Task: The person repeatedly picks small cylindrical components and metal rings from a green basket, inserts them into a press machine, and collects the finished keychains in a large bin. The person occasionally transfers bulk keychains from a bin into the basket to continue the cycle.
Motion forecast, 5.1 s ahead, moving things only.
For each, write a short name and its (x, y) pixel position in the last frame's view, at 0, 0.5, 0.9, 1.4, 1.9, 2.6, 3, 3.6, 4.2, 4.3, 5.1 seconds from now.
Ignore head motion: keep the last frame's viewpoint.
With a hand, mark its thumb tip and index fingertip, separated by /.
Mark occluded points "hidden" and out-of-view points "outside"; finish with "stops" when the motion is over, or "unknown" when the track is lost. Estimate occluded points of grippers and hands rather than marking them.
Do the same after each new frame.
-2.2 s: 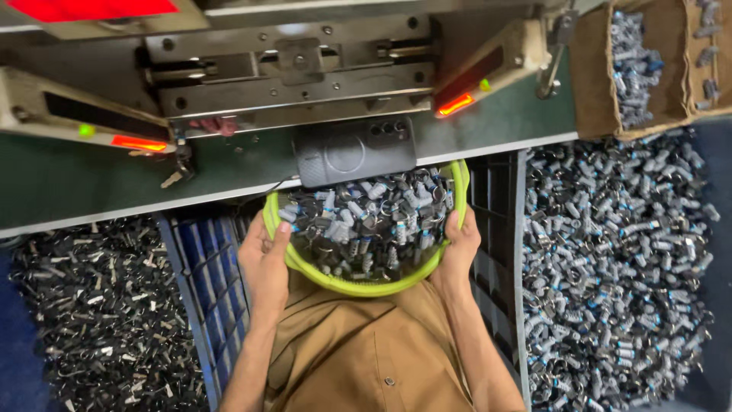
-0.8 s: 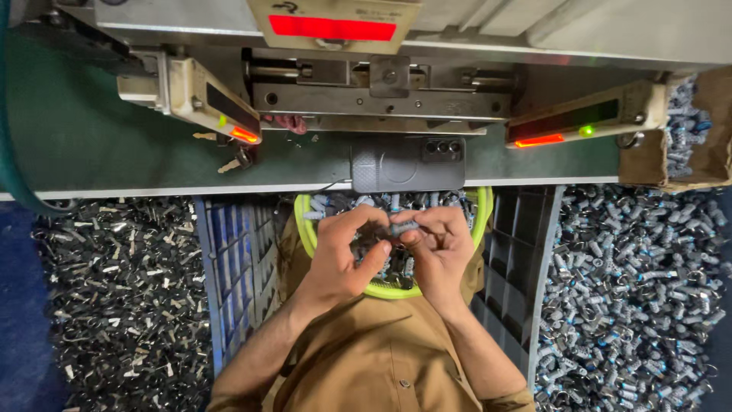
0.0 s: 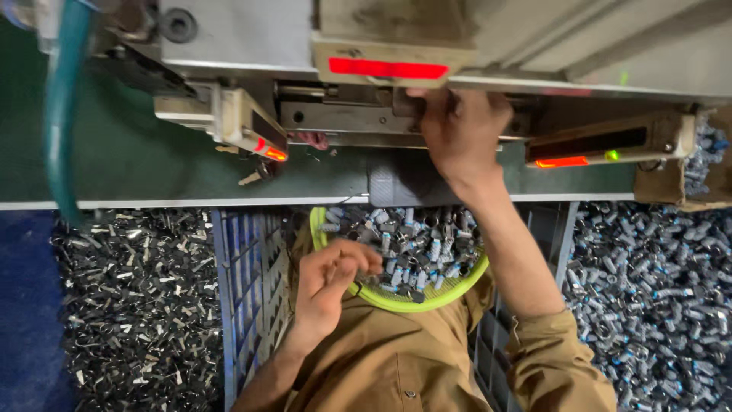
grey lock cylinder: hidden hidden (379, 252) (412, 236) (417, 96) (413, 100) (413, 100) hidden hidden hidden hidden
grey lock cylinder: hidden hidden hidden hidden hidden hidden (425, 247) (420, 97) (416, 96) (416, 96) hidden
grey lock cylinder: hidden hidden hidden hidden hidden hidden hidden hidden (385, 239) (386, 239) (421, 85)
black keys on ring: hidden hidden (360, 255) (129, 383) hidden hidden hidden hidden hidden hidden hidden
left hand: (356, 260)/(366, 265) (343, 259)/(356, 272) (378, 258)/(370, 247) (294, 364)/(284, 352) (391, 218)/(383, 226) (407, 248)/(402, 245) (424, 255)/(414, 246) (382, 254)/(385, 255) (388, 257)/(377, 235) (391, 256)/(383, 246) (390, 266)/(386, 254)
right hand: (442, 84)/(425, 82) (444, 151)/(425, 142) (400, 264)/(391, 250) (407, 244)/(425, 228) (434, 99)/(433, 92) (439, 248)/(435, 237) (430, 254)/(444, 244) (451, 130)/(448, 117) (403, 250)/(398, 239) (406, 253)/(405, 243) (447, 113)/(452, 99)

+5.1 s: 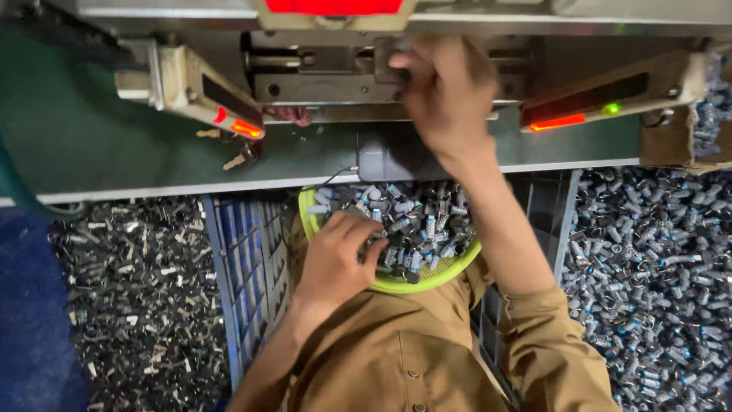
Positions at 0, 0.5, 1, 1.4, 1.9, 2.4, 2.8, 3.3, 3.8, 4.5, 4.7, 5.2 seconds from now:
grey lock cylinder: hidden hidden hidden hidden (406, 235) (411, 232) (437, 146) (400, 62) (397, 70) hidden hidden hidden
grey lock cylinder: hidden hidden hidden hidden hidden hidden hidden hidden (375, 225) (438, 150) (408, 53) (397, 64)
black keys on ring: hidden hidden hidden (383, 232) (376, 231) (374, 217) hidden hidden hidden hidden hidden hidden
left hand: (380, 243)/(376, 231) (385, 240)/(395, 212) (389, 232)/(390, 215) (376, 228)/(376, 230) (394, 234)/(387, 216) (398, 253)/(409, 243) (372, 258)/(380, 245) (355, 237)/(357, 222) (371, 234)/(356, 216) (361, 268)/(355, 257) (372, 227)/(365, 218) (379, 247)/(389, 235)
right hand: (428, 76)/(430, 58) (422, 143)/(427, 135) (420, 205)/(423, 201) (383, 254)/(390, 218) (417, 239)/(407, 222) (418, 230)/(428, 225) (432, 154)/(463, 144) (421, 60)/(399, 48) (392, 226)/(393, 214) (426, 155)/(453, 146) (430, 55)/(432, 48) (435, 182)/(422, 182)

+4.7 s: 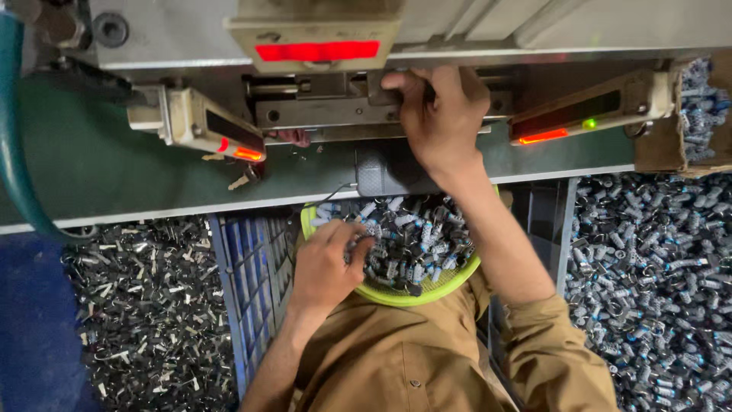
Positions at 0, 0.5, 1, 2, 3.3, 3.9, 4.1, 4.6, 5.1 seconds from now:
grey lock cylinder: hidden (365, 248) (415, 240) (434, 179) (390, 85) hidden hidden hidden hidden
grey lock cylinder: hidden hidden hidden hidden (390, 247) (397, 69) (390, 82) stops
grey lock cylinder: hidden hidden hidden hidden hidden hidden hidden (400, 248) (426, 219)
black keys on ring: hidden hidden hidden hidden hidden hidden hidden (371, 256) (349, 255)
left hand: (370, 242)/(362, 233) (377, 260)/(386, 248) (392, 256)/(392, 237) (351, 261)/(358, 266) (366, 267)/(375, 255) (371, 236)/(363, 225) (359, 223)/(358, 215) (385, 253)/(381, 247) (352, 268)/(361, 259)
right hand: (415, 76)/(416, 70) (426, 196)/(413, 197) (416, 242)/(432, 232) (424, 182)/(452, 163) (392, 247)/(403, 235) (422, 89)/(419, 76) (405, 75)/(393, 69) (403, 243)/(412, 236) (433, 216)/(437, 207)

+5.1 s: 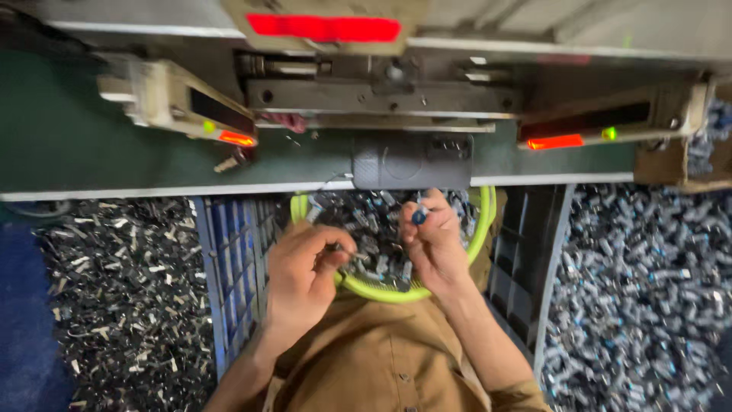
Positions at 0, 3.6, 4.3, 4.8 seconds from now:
left hand: (339, 263)/(349, 254) (367, 176)/(361, 168) (340, 207)/(324, 191) (341, 234)/(334, 218)
right hand: (426, 213)/(430, 204) (370, 238)/(361, 232) (424, 78)/(427, 63) (385, 206)/(373, 210)

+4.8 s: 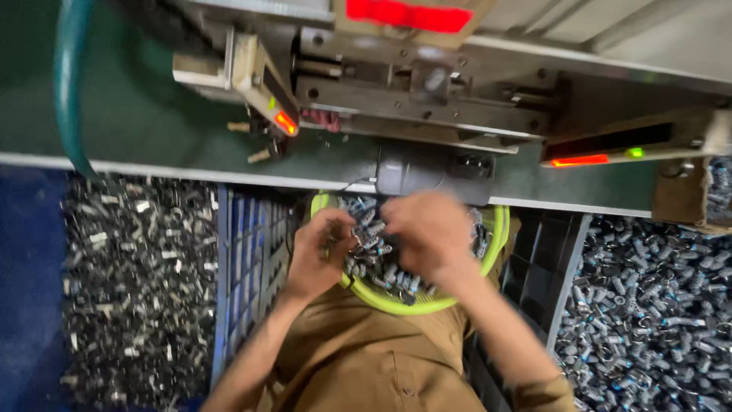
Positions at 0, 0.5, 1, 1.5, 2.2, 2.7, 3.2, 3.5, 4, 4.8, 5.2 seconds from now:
grey lock cylinder: hidden (370, 240) (432, 211) (439, 79) (434, 81) hidden hidden hidden hidden hidden hidden
grey lock cylinder: hidden hidden hidden hidden (374, 241) (438, 192) (434, 82) (432, 87) (432, 87) hidden hidden
grey lock cylinder: hidden hidden hidden hidden hidden hidden hidden hidden (368, 242) (436, 78) (416, 85)
left hand: (353, 241)/(349, 224) (359, 247)/(360, 229) (363, 247)/(364, 238) (367, 256)/(363, 249) (363, 250)/(356, 230) (333, 258)/(345, 240) (335, 254)/(337, 244) (365, 250)/(367, 234) (358, 249)/(362, 238) (329, 235)/(338, 227) (347, 262)/(358, 244)
right hand: (401, 214)/(390, 216) (385, 243)/(377, 233) (439, 203)/(449, 209) (448, 74)/(440, 66) (376, 249)/(383, 238) (446, 187)/(463, 183) (442, 70)/(442, 73) (446, 173)/(434, 175) (370, 245)/(385, 236) (472, 88)/(469, 79) (456, 93)/(435, 79)

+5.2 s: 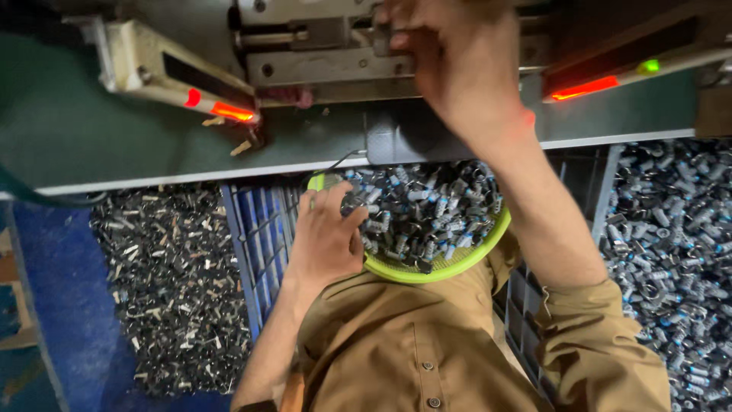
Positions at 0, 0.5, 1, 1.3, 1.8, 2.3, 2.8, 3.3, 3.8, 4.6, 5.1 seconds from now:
grey lock cylinder: hidden (395, 216) (425, 199) (471, 152) (413, 15) (405, 27) (405, 27) hidden hidden hidden hidden
grey lock cylinder: hidden hidden hidden hidden hidden hidden (394, 211) (423, 201) (465, 11) (432, 24) hidden
grey lock cylinder: hidden hidden hidden hidden hidden hidden hidden hidden hidden (382, 223) (400, 231)
black keys on ring: hidden hidden hidden hidden hidden (367, 229) (354, 221) (355, 233) hidden hidden hidden
left hand: (355, 236)/(362, 216) (389, 227)/(383, 218) (395, 226)/(390, 220) (383, 203)/(364, 193) (366, 211)/(361, 200) (357, 216)/(360, 207) (370, 219)/(364, 207) (354, 237)/(349, 231) (339, 238)/(336, 226) (376, 230)/(372, 216) (384, 239)/(378, 235)
right hand: (430, 26)/(399, 14) (413, 213)/(411, 206) (420, 204)/(443, 201) (459, 150)/(505, 143) (435, 13)/(428, 4) (415, 162)/(403, 159) (397, 209)/(400, 200) (411, 199)/(429, 201) (455, 25)/(471, 6) (398, 225)/(390, 211) (404, 230)/(414, 223)

